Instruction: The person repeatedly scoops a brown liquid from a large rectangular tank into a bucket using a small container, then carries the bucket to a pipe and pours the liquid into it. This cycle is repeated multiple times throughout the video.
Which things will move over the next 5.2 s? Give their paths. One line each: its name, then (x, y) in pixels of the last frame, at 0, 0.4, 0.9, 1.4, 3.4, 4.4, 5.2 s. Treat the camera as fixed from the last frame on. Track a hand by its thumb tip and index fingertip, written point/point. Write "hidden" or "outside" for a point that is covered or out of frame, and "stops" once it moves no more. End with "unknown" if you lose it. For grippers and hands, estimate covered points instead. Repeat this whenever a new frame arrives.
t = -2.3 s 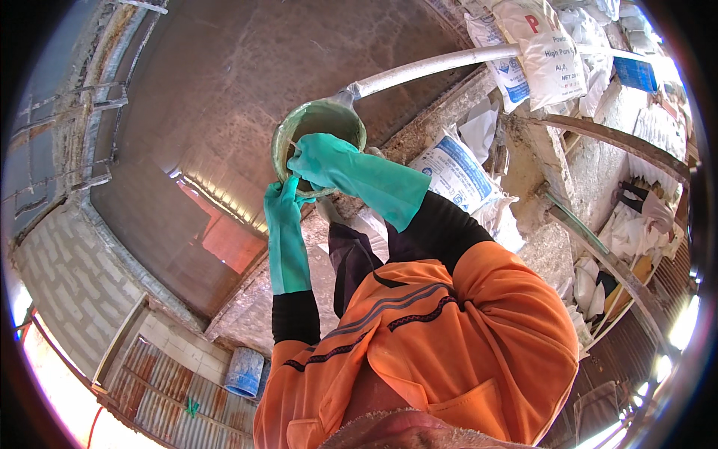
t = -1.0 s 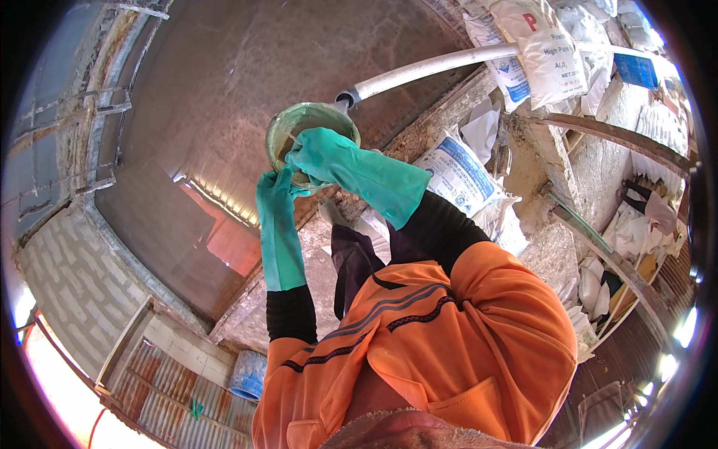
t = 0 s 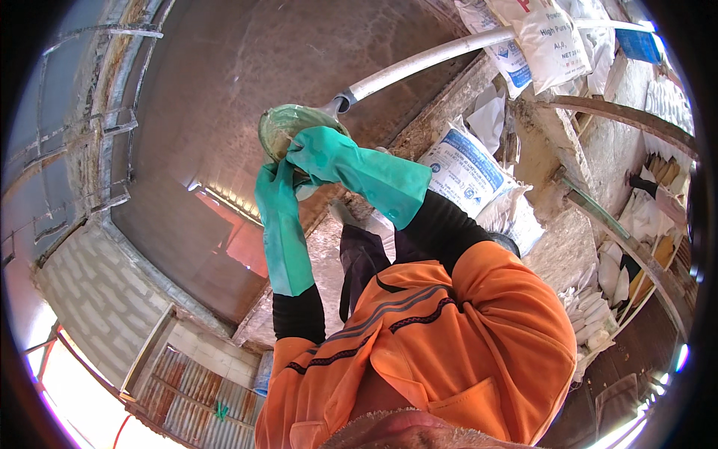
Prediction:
green plastic bucket: (303, 141) (305, 127) (296, 147) (286, 197) (213, 316) (214, 328) (224, 294)
left hand: (287, 159)/(289, 165) (291, 149)/(297, 149) (277, 177)/(281, 179) (265, 276)/(267, 281) (306, 373)/(307, 371) (223, 329)/(224, 327) (228, 293)/(228, 292)
right hand: (293, 160)/(300, 162) (302, 141)/(295, 138) (296, 167)/(289, 161) (261, 197)/(273, 204) (199, 313)/(202, 310) (206, 337)/(210, 337) (218, 288)/(220, 286)

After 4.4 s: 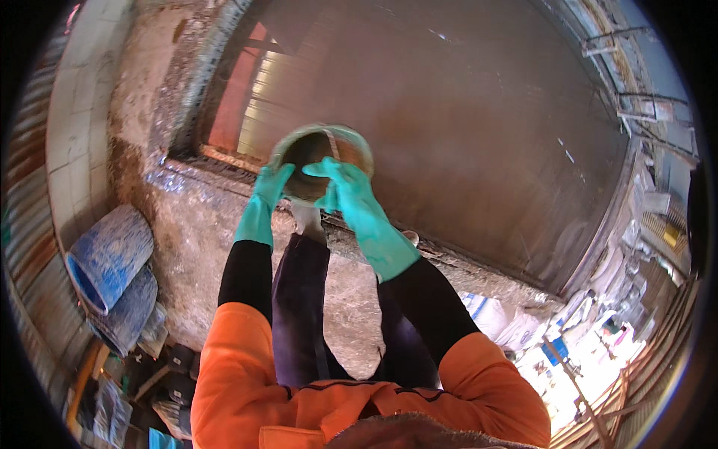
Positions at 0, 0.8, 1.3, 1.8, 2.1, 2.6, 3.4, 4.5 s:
green plastic bucket: (322, 163) (352, 138) (466, 179) (545, 271) (561, 307) (575, 329) (594, 355) (595, 318)
left hand: (284, 174)/(278, 169) (353, 146)/(346, 141) (246, 214)/(240, 206) (265, 305)/(252, 290) (303, 280)/(287, 269) (535, 279)/(527, 273) (581, 322)/(575, 311) (588, 315)/(584, 315)
right hand: (328, 165)/(313, 174) (391, 136)/(385, 135) (458, 182)/(455, 183) (553, 262)/(544, 266) (569, 300)/(561, 301) (580, 330)/(578, 326) (599, 350)/(596, 352) (602, 330)/(600, 327)

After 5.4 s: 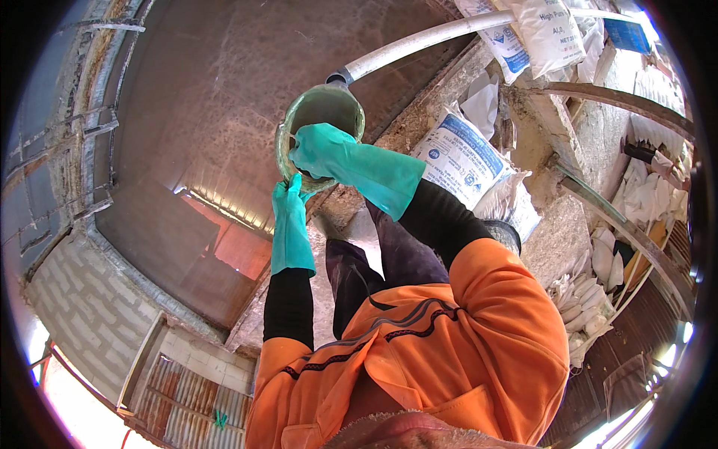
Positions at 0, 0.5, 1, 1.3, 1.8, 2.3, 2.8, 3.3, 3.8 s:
green plastic bucket: (321, 135) (321, 135) (317, 134) (315, 134) (314, 134) (311, 134) (306, 134) (305, 129) (306, 123)
left hand: (296, 174)/(299, 179) (297, 174)/(300, 179) (293, 172)/(296, 177) (292, 170)/(294, 176) (290, 167)/(293, 173) (286, 164)/(289, 173) (284, 156)/(287, 168) (283, 151)/(285, 156) (292, 137)/(292, 140)
right hand: (303, 163)/(307, 158) (302, 160)/(304, 154) (298, 159)/(303, 153) (295, 160)/(300, 153) (291, 158)/(298, 152) (289, 159)/(297, 152) (289, 155)/(294, 148) (287, 144)/(294, 144) (298, 135)/(301, 135)

